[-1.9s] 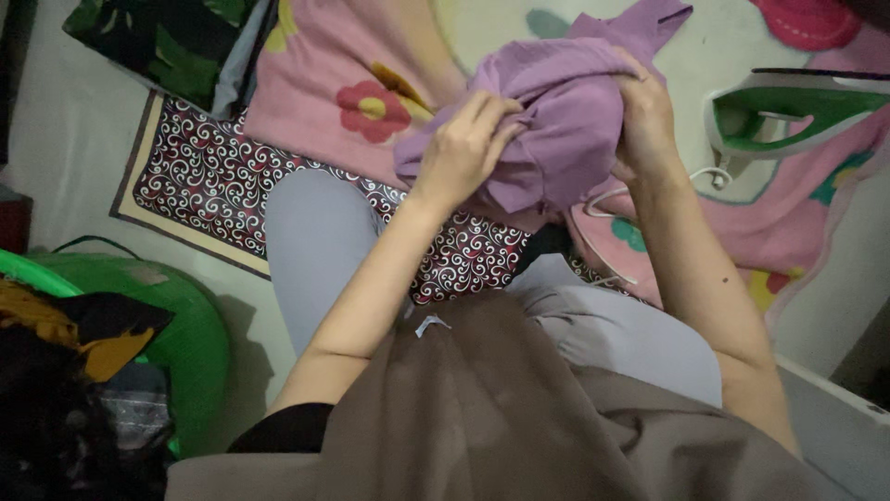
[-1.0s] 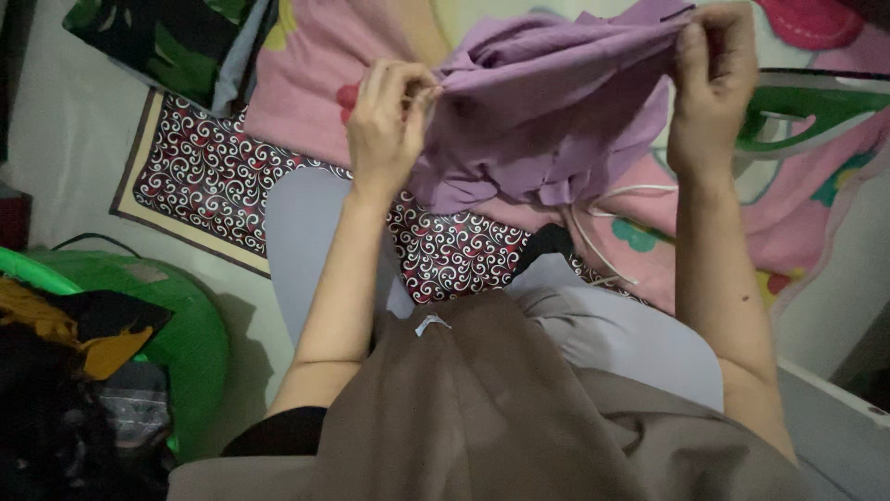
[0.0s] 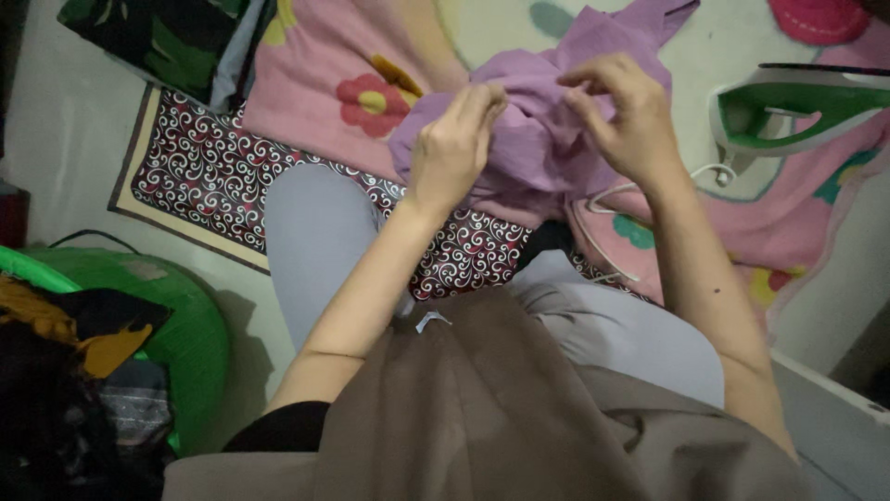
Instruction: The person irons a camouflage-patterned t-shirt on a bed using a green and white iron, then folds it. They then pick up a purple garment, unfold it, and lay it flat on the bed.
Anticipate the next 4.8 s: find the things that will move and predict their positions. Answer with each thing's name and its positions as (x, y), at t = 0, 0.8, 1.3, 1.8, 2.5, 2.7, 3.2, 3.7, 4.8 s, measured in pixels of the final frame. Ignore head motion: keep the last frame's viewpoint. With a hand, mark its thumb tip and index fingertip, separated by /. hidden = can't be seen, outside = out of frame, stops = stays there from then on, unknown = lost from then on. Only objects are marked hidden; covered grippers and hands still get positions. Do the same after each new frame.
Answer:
purple pants: (542, 118) (536, 117) (527, 123) (555, 114) (550, 133) (543, 153) (546, 153) (547, 111) (541, 147)
left hand: (497, 110)/(493, 99) (484, 140)/(467, 115) (456, 91)/(479, 76) (453, 83)/(471, 79) (537, 215)/(537, 205) (544, 234)/(552, 228) (490, 163)/(479, 140) (405, 54)/(420, 23) (404, 37)/(424, 32)
right hand: (574, 98)/(574, 85) (523, 112)/(523, 110) (557, 93)/(566, 78) (729, 62)/(715, 37) (576, 87)/(594, 49) (550, 134)/(559, 78) (557, 134)/(560, 107) (749, 25)/(736, 24) (639, 106)/(646, 91)

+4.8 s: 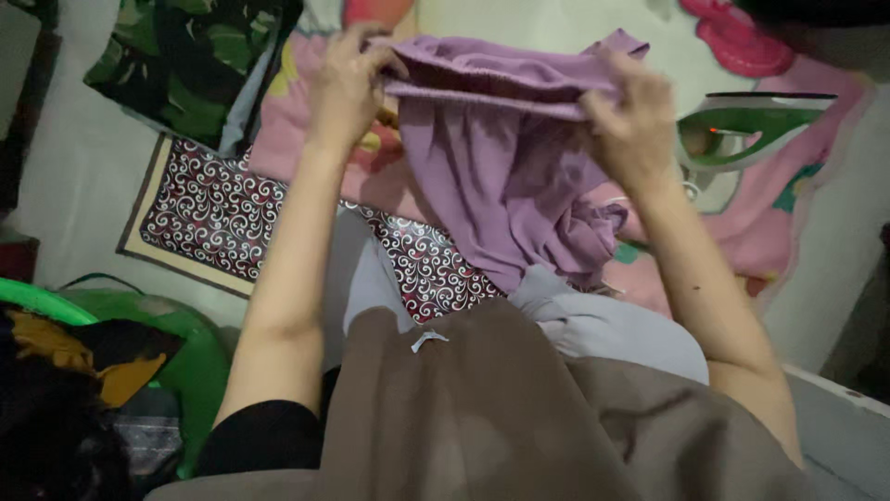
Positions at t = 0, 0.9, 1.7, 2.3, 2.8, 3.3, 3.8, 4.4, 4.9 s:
purple pants: (508, 160) (504, 150) (670, 66) (443, 103) (454, 100) (458, 92) (346, 77) (335, 111) (349, 101)
left hand: (380, 72)/(397, 66) (337, 0)/outside outside (242, 121)/(253, 127) (313, 143)/(295, 157) (319, 104)/(327, 104) (105, 108)/(101, 96) (211, 179)/(177, 164) (405, 180)/(400, 154)
right hand: (590, 120)/(593, 106) (626, 142)/(614, 119) outside (477, 226)/(466, 200) (572, 108)/(585, 95) (583, 121)/(611, 106) (597, 107)/(620, 95) (577, 91)/(598, 86) (623, 44)/(617, 53)

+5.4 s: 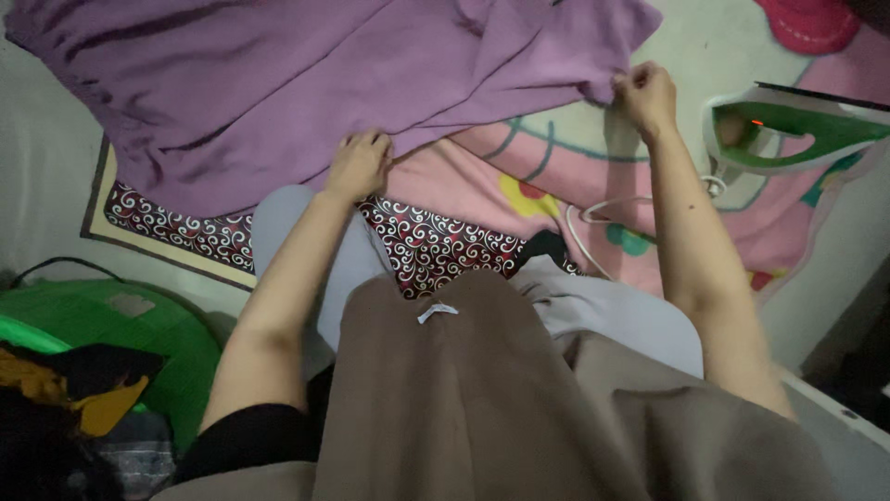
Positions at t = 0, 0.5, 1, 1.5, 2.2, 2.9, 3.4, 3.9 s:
purple pants: (348, 81) (358, 93) (356, 92) (358, 91) (352, 109) (335, 121) (340, 110) (319, 123)
left hand: (385, 158)/(387, 145) (416, 170)/(414, 158) unknown
right hand: (627, 67)/(639, 70) (645, 76)/(666, 69) (638, 25)/(647, 31) outside (590, 85)/(611, 80) (609, 111)/(621, 87) outside outside

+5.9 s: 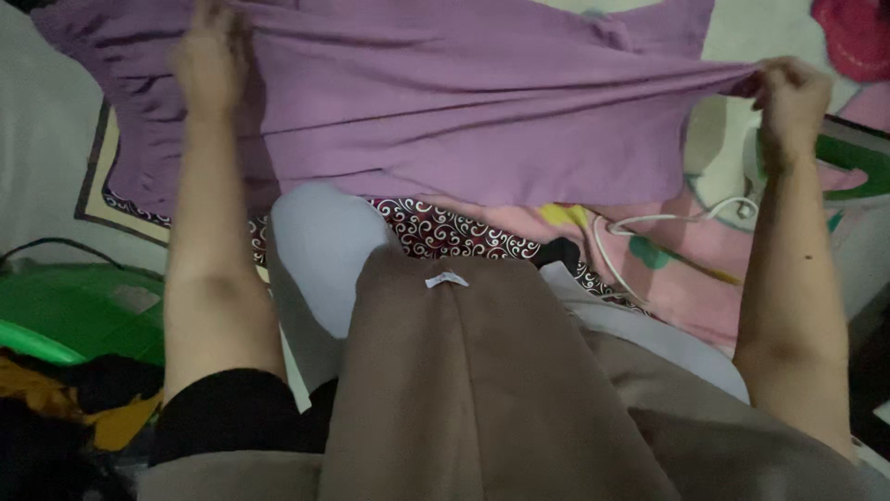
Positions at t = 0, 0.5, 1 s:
left hand: (227, 42)/(227, 17) (227, 61)/(206, 20) (368, 2)/outside
right hand: (768, 73)/(757, 70) (686, 79)/(711, 48) (651, 112)/(680, 104)

